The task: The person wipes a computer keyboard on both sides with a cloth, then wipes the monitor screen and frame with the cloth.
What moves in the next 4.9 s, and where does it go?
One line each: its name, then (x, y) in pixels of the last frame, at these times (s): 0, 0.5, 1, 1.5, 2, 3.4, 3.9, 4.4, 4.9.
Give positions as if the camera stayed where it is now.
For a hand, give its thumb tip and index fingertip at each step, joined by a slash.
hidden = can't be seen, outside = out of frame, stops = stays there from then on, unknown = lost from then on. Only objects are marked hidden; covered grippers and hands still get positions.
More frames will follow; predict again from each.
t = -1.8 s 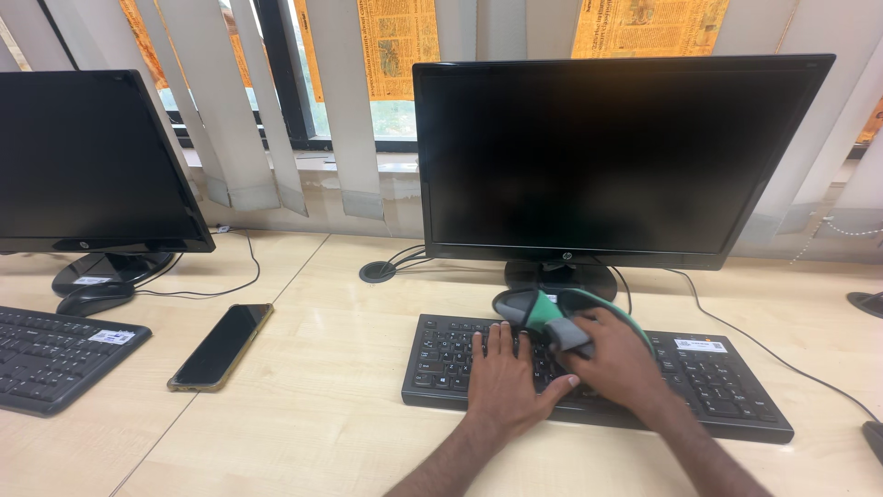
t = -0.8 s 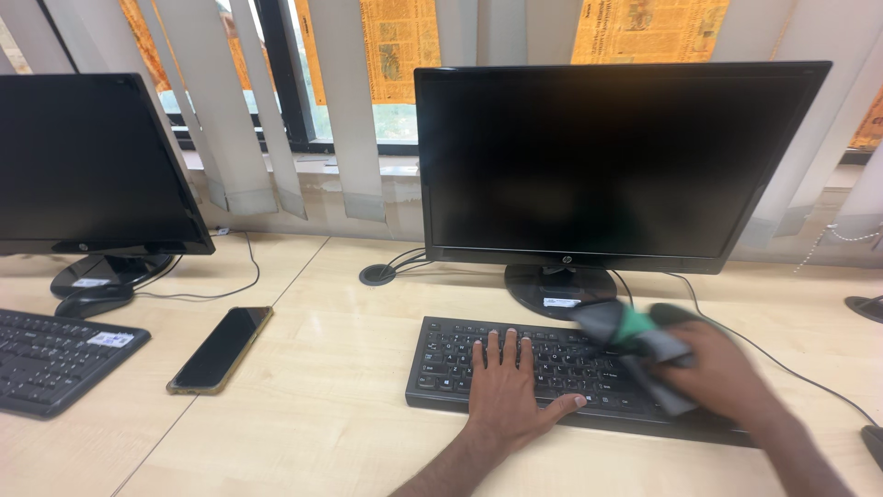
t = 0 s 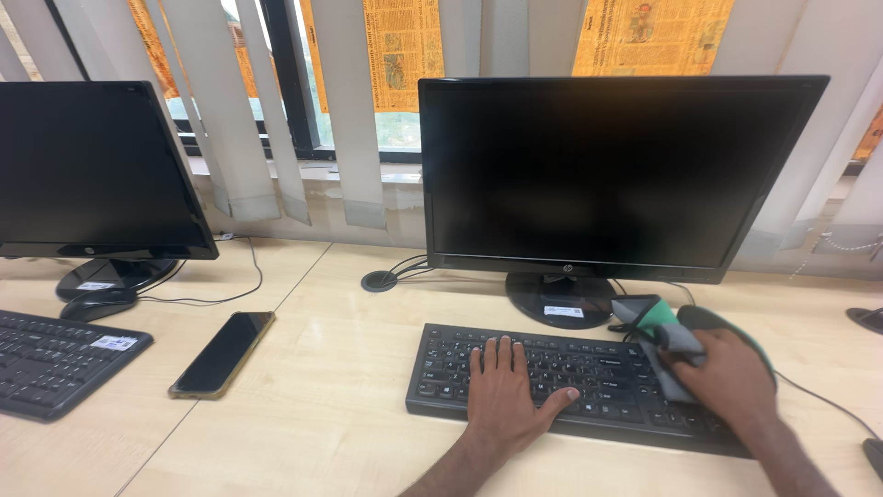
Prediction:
black computer keyboard: (596, 387) (593, 388) (595, 389) (601, 388) (599, 390) (546, 355) (577, 306) (629, 211) (652, 289)
green and grey cloth: (669, 335) (575, 366) (542, 335) (545, 334) (594, 338) (688, 362) (583, 295) (693, 210) (745, 295)
left hand: (575, 395)/(513, 348) (548, 367)/(492, 341) (498, 360)/(475, 329) (544, 381)/(501, 346) (545, 384)/(495, 350) (387, 299)/(415, 302) (452, 191)/(471, 207) (545, 231)/(494, 212) (504, 305)/(505, 335)
right hand: (664, 354)/(683, 339) (587, 404)/(595, 379) (538, 366)/(553, 340) (558, 361)/(558, 334) (604, 357)/(604, 330) (684, 385)/(701, 380) (553, 352)/(599, 285) (663, 205)/(687, 211) (741, 267)/(743, 264)

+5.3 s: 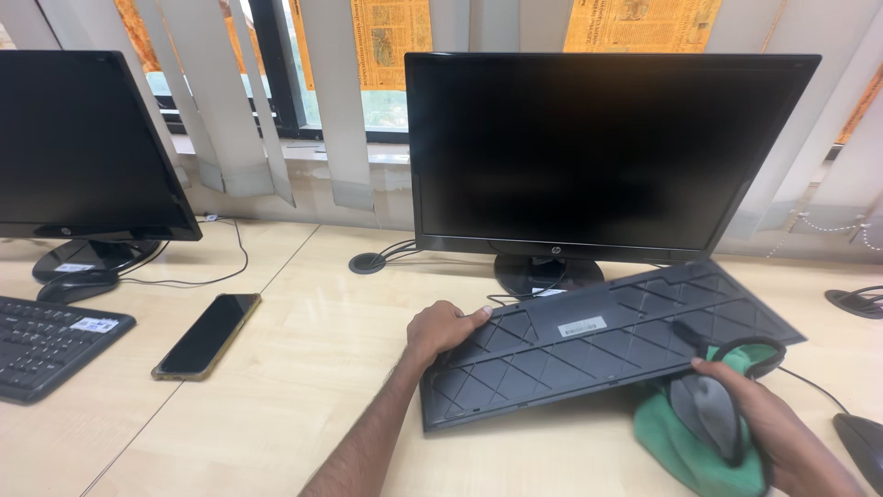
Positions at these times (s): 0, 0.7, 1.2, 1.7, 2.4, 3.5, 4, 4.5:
black computer keyboard: (600, 345) (591, 365) (582, 365) (592, 364) (594, 364) stops
green and grey cloth: (704, 421) (624, 332) (540, 345) (630, 327) (659, 315) (593, 304) (607, 304) (691, 306)
left hand: (489, 313)/(466, 339) (495, 322)/(460, 337) (491, 329)/(468, 317) (521, 368)/(484, 332) (524, 375)/(486, 336) (583, 384)/(546, 339) (603, 400)/(570, 349) (617, 416)/(573, 356)
right hand: (708, 366)/(705, 389) (596, 348)/(632, 333) (518, 381)/(534, 347) (613, 347)/(642, 336) (655, 341)/(674, 322) (599, 330)/(610, 311) (610, 334)/(621, 309) (683, 318)/(699, 309)

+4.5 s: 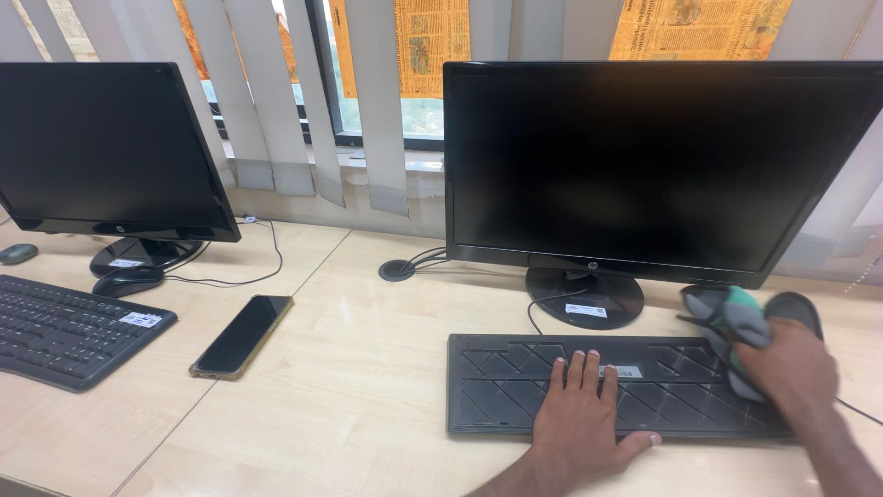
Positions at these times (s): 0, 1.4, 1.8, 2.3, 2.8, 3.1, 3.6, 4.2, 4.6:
green and grey cloth: (738, 324) (470, 377) (482, 358) (524, 290) (621, 316) (630, 323) (698, 327) (659, 330) (603, 333)
left hand: (654, 440)/(606, 371) (653, 451)/(618, 382) (662, 436)/(611, 391) (633, 376)/(606, 319) (612, 356)/(595, 323) (596, 351)/(568, 312) (588, 345)/(560, 310) (584, 344)/(558, 311) (579, 355)/(557, 311)
right hand: (729, 337)/(748, 327) (510, 418)/(484, 384) (513, 392)/(492, 360) (533, 321)/(535, 295) (615, 335)/(630, 318) (623, 337)/(644, 320) (688, 346)/(721, 328) (668, 359)/(681, 325) (626, 373)/(627, 332)

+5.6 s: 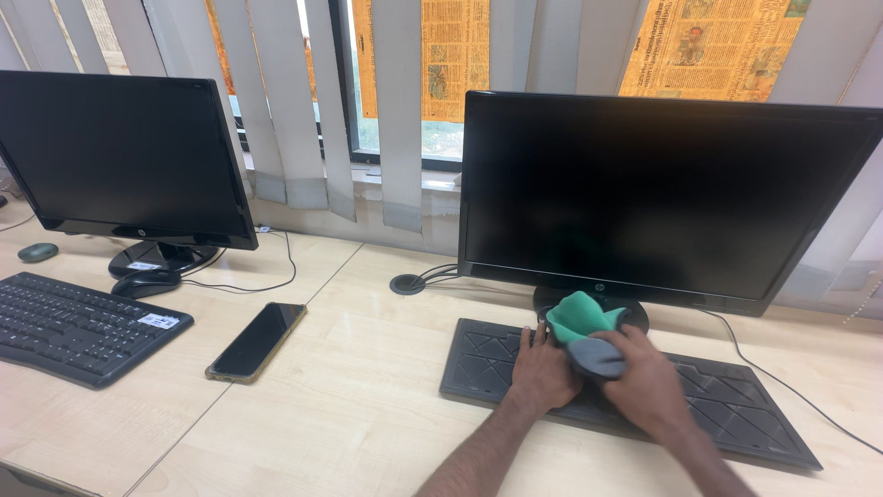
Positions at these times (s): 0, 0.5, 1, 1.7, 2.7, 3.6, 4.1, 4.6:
green and grey cloth: (588, 335) (631, 335) (586, 329) (560, 334) (578, 335) (705, 364) (570, 351) (742, 380)
left hand: (576, 377)/(565, 344) (583, 360)/(560, 325) (544, 358)/(521, 324) (513, 334)/(499, 331) (531, 353)/(493, 321) (519, 347)/(487, 318) (517, 349)/(484, 319) (557, 371)/(511, 325)
right hand: (602, 377)/(598, 334) (628, 355)/(649, 335) (580, 349)/(606, 331) (563, 349)/(576, 324) (574, 361)/(594, 335) (700, 381)/(726, 367) (593, 398)/(584, 350) (730, 389)/(774, 383)

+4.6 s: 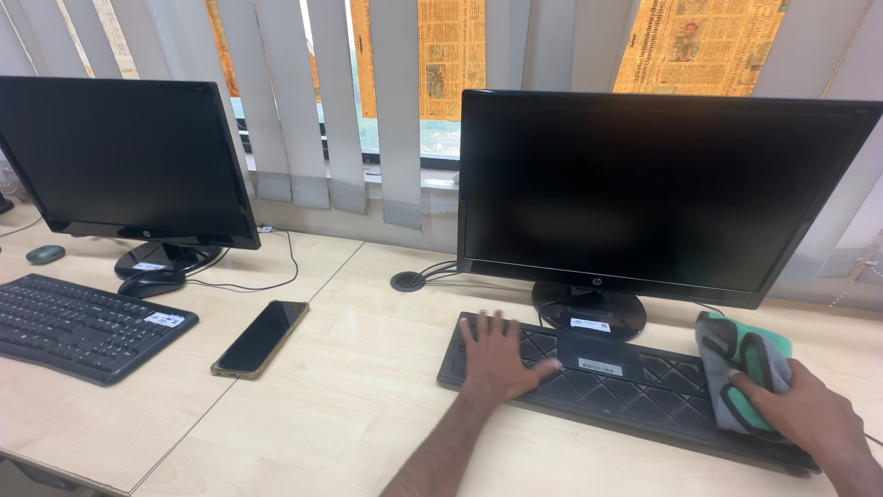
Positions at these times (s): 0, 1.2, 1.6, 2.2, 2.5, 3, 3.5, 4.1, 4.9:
black computer keyboard: (615, 384) (620, 373) (640, 347) (596, 259) (562, 333) (570, 381) (594, 394) (610, 394) (614, 392)
green and grey cloth: (744, 370) (801, 345) (871, 287) (706, 332) (698, 344) (625, 333) (614, 333) (627, 332) (631, 327)
left hand: (558, 365)/(512, 321) (626, 429)/(590, 357) (635, 389)/(611, 345) (555, 238)/(559, 273) (495, 312)/(527, 315) (516, 384)/(529, 384) (548, 402)/(546, 411) (563, 405)/(589, 437) (566, 365)/(560, 398)
right hand: (732, 379)/(777, 372) (782, 338)/(781, 356) (880, 289)/(864, 284) (730, 339)/(710, 333) (712, 347)/(706, 344) (631, 344)/(654, 329) (624, 361)/(634, 326) (635, 358)/(649, 325) (635, 354)/(652, 322)

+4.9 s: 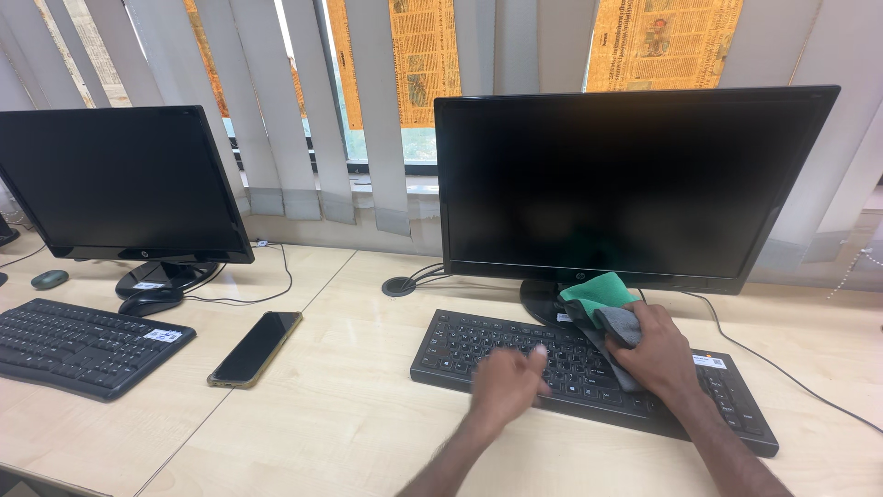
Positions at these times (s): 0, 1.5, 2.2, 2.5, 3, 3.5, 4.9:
black computer keyboard: (588, 376) (577, 366) (577, 365) (580, 366) (584, 367) (586, 369) (587, 438)
green and grey cloth: (606, 315) (682, 353) (588, 348) (607, 334) (526, 316) (641, 324) (661, 306)
left hand: (542, 352)/(539, 385) (495, 337)/(464, 322) (492, 338)/(459, 321) (489, 339)/(459, 321) (489, 335)/(461, 323) (481, 333)/(450, 319) (438, 275)/(460, 275)
right hand: (609, 340)/(625, 309) (685, 377)/(707, 352) (581, 385)/(601, 348) (613, 367)/(629, 328) (530, 353)/(544, 316) (644, 349)/(663, 317) (685, 293)/(670, 297)

